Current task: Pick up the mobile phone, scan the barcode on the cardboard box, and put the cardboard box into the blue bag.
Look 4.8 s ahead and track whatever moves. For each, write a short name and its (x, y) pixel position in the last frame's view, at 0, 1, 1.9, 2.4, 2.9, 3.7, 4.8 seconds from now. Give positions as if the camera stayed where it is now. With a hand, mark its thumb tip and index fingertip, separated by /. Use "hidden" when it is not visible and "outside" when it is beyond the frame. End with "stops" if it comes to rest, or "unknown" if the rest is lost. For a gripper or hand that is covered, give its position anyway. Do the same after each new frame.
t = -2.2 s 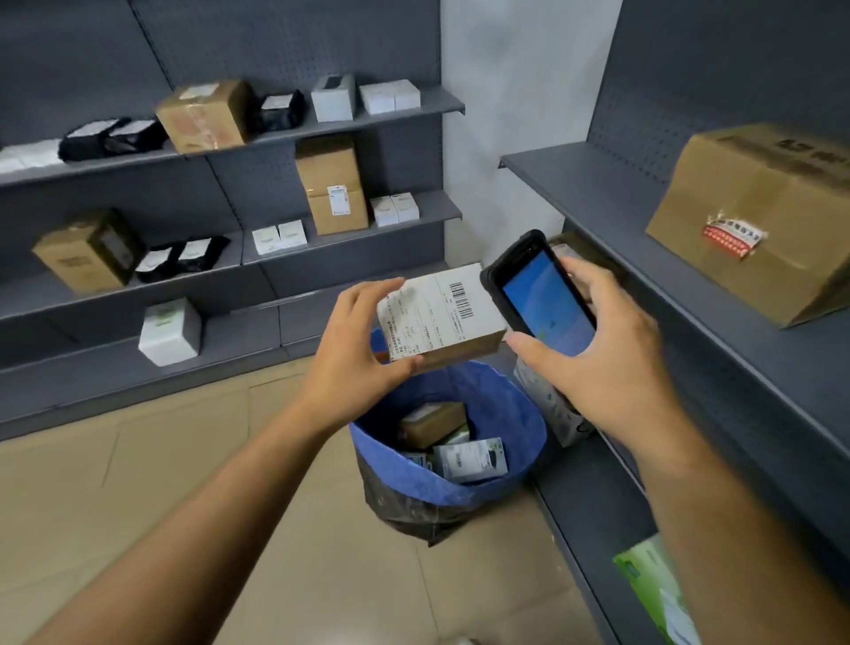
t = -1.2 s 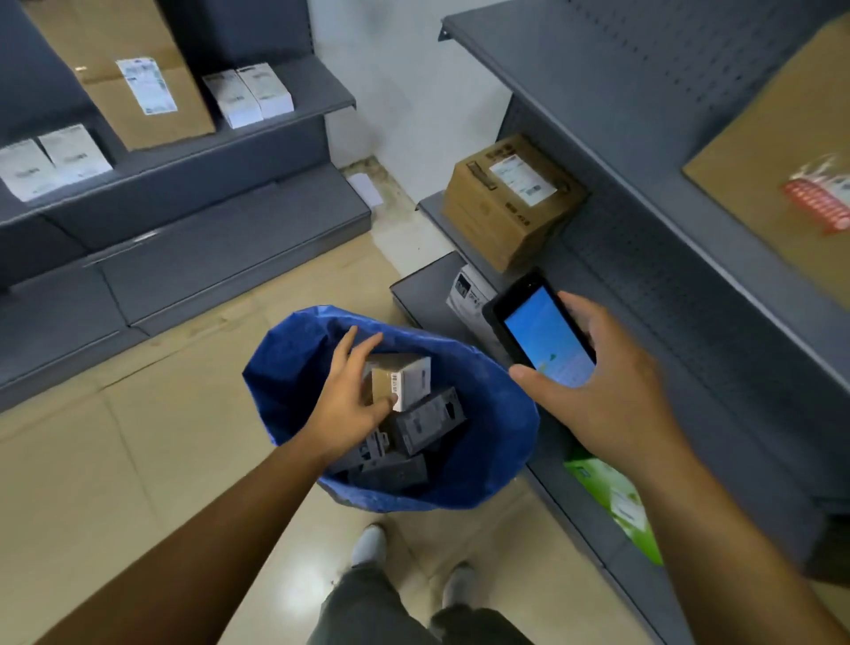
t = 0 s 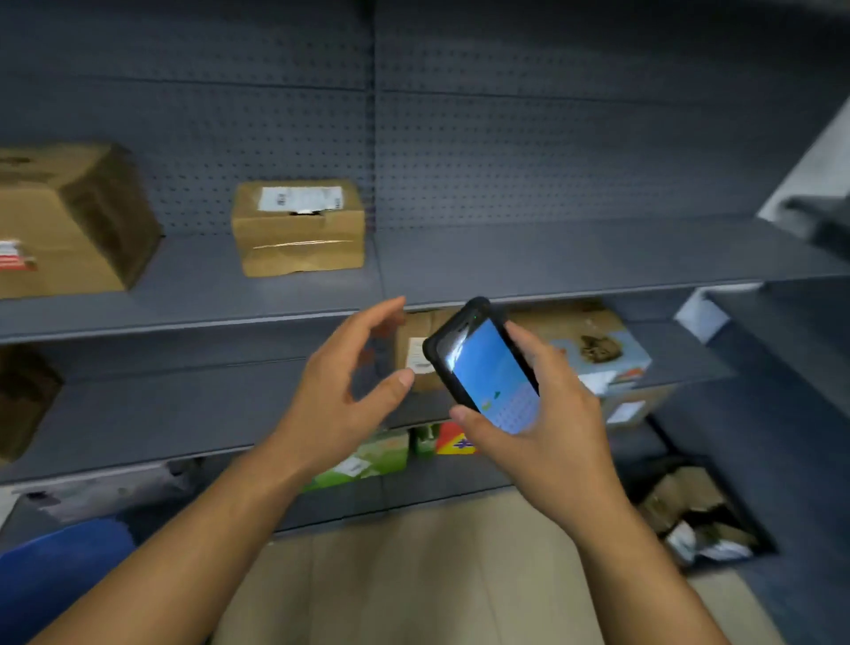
black mobile phone: (485, 370) outside outside (818, 505) (764, 534) (780, 505) outside
chunky cardboard box with white label: (693, 487) (693, 487) (693, 487) (693, 487) (696, 486) (722, 479) outside
left hand: (408, 369)/(406, 303) (798, 343)/(812, 322) outside (742, 479)/(758, 471) (693, 503)/(717, 507) (716, 479)/(747, 460) outside
right hand: (453, 415)/(501, 325) outside outside (796, 505)/(828, 502) (746, 529)/(774, 533) (761, 500)/(791, 507) outside

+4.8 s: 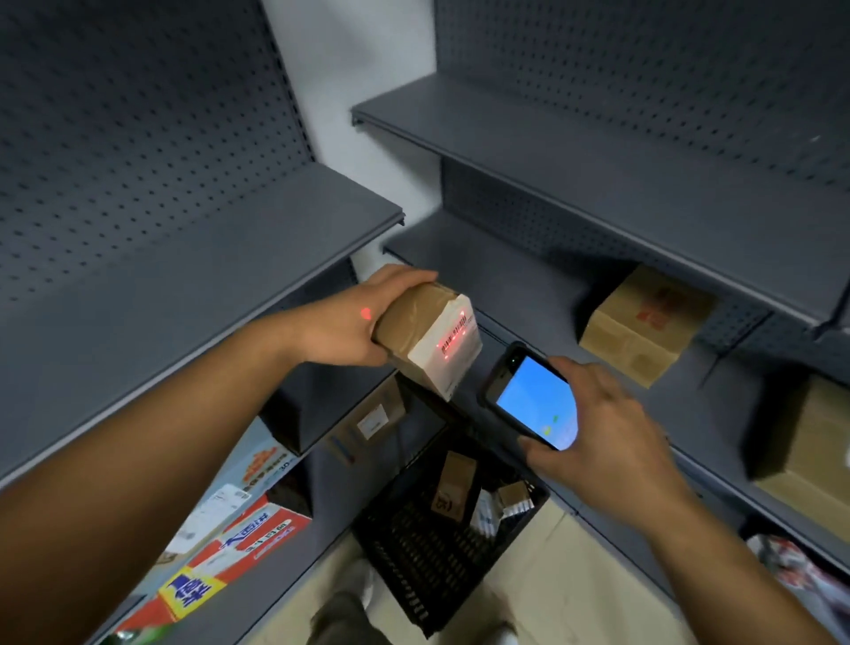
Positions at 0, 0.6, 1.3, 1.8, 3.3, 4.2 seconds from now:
black mobile phone: (534, 398) (348, 473) outside outside hidden hidden
chunky cardboard box with white label: (428, 336) (243, 396) outside outside hidden hidden
left hand: (391, 360)/(430, 277) (172, 452)/(200, 338) outside outside unknown
right hand: (520, 447)/(547, 363) (343, 548)/(358, 423) outside outside unknown

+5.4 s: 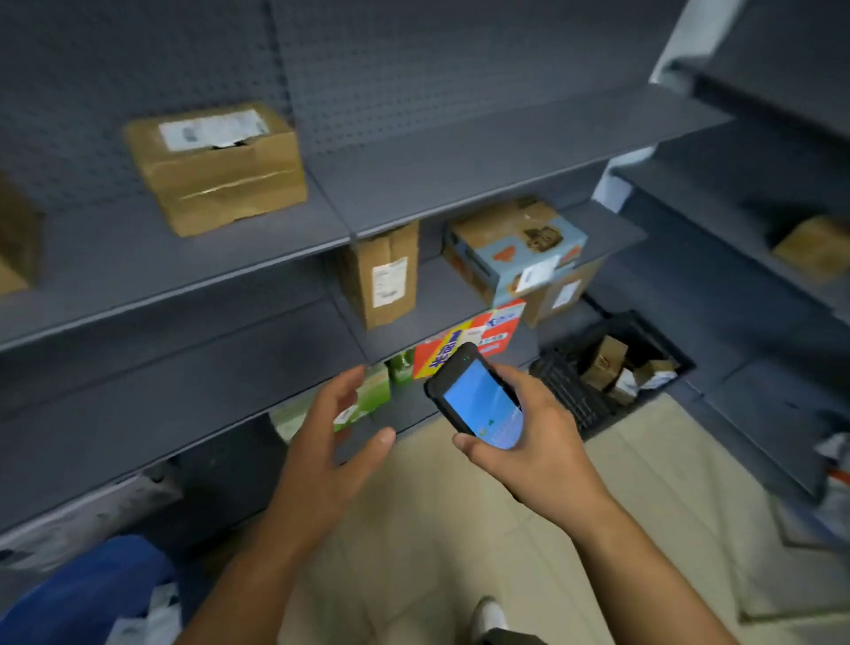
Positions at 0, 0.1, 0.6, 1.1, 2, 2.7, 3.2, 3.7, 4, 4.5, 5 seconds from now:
black mobile phone: (477, 399) (558, 391) (765, 357) (785, 252) (817, 243) (711, 325) (670, 345) (672, 342) (687, 343) (684, 344) (678, 343)
SF cardboard box with QR code: (606, 363) (606, 363) (606, 363) (606, 363) (606, 363) (606, 363) (606, 363) (605, 357) (613, 351) (624, 325) (606, 359)
left hand: (387, 435)/(366, 368) (487, 406)/(455, 338) (694, 333)/(664, 284) (684, 257)/(683, 213) (759, 219)/(757, 192) (660, 302)/(656, 289) (635, 347)/(634, 329) (621, 377)/(612, 357) (625, 365)/(618, 346) (630, 334)/(620, 312) (610, 381)/(620, 362)
right hand: (457, 442)/(485, 369) (540, 426)/(568, 361) (744, 370)/(776, 342) (761, 259)/(797, 243) (803, 243)/(816, 241) (699, 326)/(717, 324) (658, 350)/(675, 342) (663, 349)/(680, 338) (676, 345)/(694, 339) (673, 349)/(688, 340) (668, 346)/(683, 338)

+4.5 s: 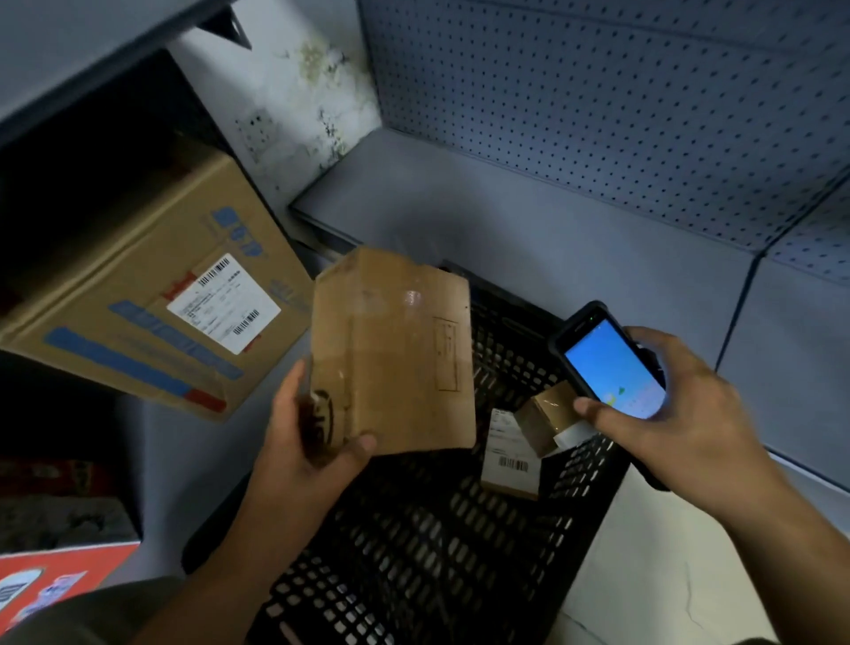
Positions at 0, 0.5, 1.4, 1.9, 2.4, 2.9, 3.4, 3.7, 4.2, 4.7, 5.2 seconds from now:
black mobile phone: (611, 364) (588, 379) (568, 423) (565, 442) (560, 403) (545, 427) (521, 427) (493, 417) (46, 176) outside outside
SF cardboard box with QR code: (393, 356) (430, 424) (453, 415) (470, 406) (460, 401) (387, 390) (347, 367) (302, 367) (220, 389) (158, 429) (204, 398)
left hand: (374, 443)/(307, 352) (436, 537)/(451, 452) (421, 441)/(404, 437) (432, 428)/(418, 428) (433, 416)/(397, 401) (347, 439)/(293, 359) (296, 422)/(238, 351) (244, 429)/(174, 363) outside/(51, 409) outside outside
right hand: (578, 405)/(618, 335) (550, 419)/(598, 345) (533, 478)/(571, 385) (529, 498)/(571, 398) (535, 452)/(568, 366) (532, 484)/(546, 386) (508, 488)/(519, 382) (482, 479)/(489, 379) (25, 281)/outside outside outside

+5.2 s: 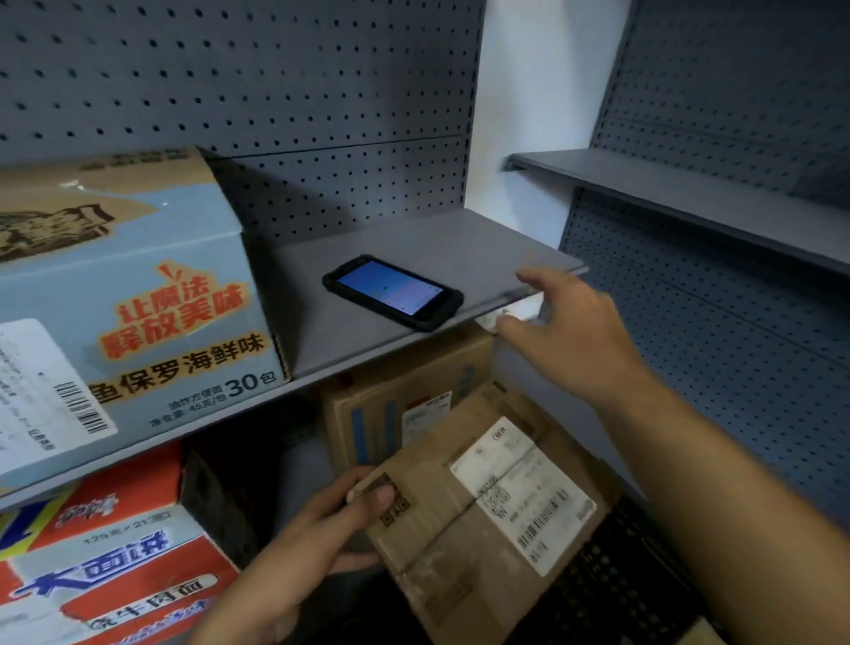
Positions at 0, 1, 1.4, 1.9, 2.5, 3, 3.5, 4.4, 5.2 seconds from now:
SF cardboard box with QR code: (481, 516) outside hidden hidden hidden hidden hidden hidden hidden
left hand: (400, 482)/(406, 472) outside unknown
right hand: (498, 317)/(515, 267) outside unknown

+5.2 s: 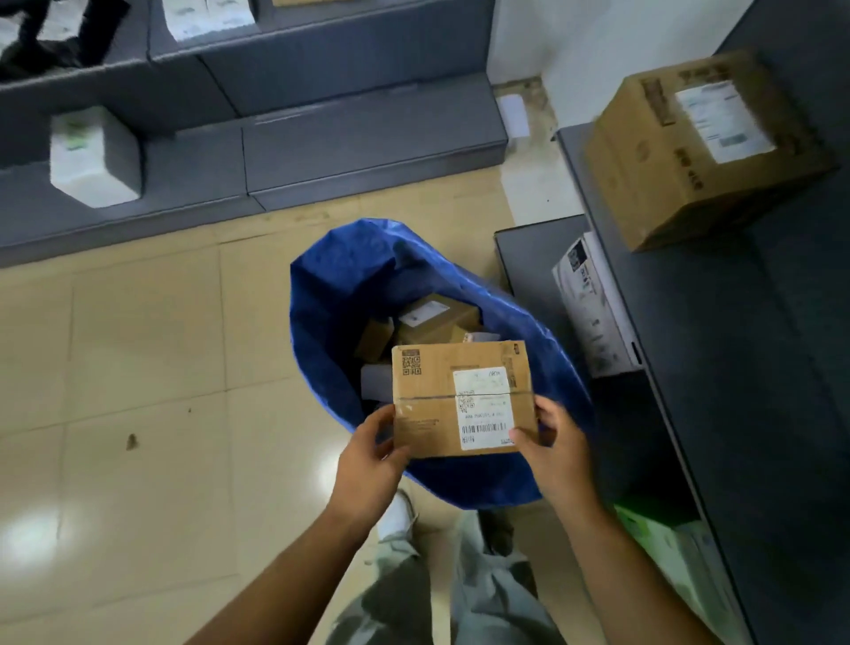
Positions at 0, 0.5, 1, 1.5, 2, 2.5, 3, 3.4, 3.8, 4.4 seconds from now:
SF cardboard box with QR code: (464, 398) (425, 321) (425, 321) (425, 321) hidden hidden hidden hidden hidden hidden
left hand: (406, 448)/(403, 407) (403, 349)/(366, 306) (470, 267)/(379, 44) unknown
right hand: (511, 432)/(524, 398) (499, 363)/(505, 327) (569, 262)/(643, 80) unknown

